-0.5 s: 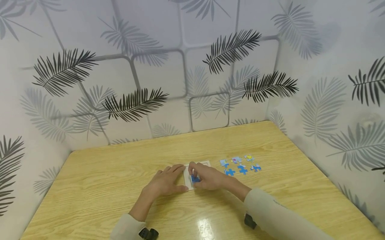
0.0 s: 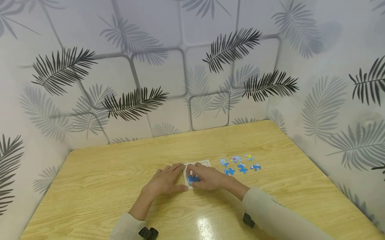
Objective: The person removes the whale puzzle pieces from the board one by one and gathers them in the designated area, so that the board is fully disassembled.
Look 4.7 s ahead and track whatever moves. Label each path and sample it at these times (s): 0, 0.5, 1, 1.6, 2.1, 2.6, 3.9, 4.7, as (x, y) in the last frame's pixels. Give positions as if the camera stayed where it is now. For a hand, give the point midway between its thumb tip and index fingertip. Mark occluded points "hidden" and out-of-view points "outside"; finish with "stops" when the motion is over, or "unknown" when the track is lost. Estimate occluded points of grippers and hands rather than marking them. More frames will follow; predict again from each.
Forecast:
blue jigsaw corner piece: (192, 179) (194, 178) (191, 179) (198, 170) (222, 171) (232, 182) hidden hidden
right hand: (191, 176) (193, 174) (191, 176) (198, 168) (220, 168) (230, 179) (200, 175) (199, 177)

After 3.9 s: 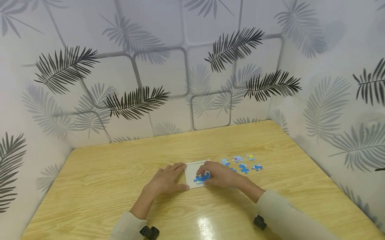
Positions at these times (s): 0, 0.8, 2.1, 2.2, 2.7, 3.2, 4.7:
blue jigsaw edge piece: (201, 179) (201, 179) (245, 174) (248, 177) (248, 180) hidden hidden
light blue jigsaw corner piece: (209, 178) (209, 178) (209, 178) (209, 178) (209, 178) (209, 178) (221, 175)
right hand: (201, 175) (201, 176) (242, 171) (245, 174) (246, 175) (217, 170) (219, 171)

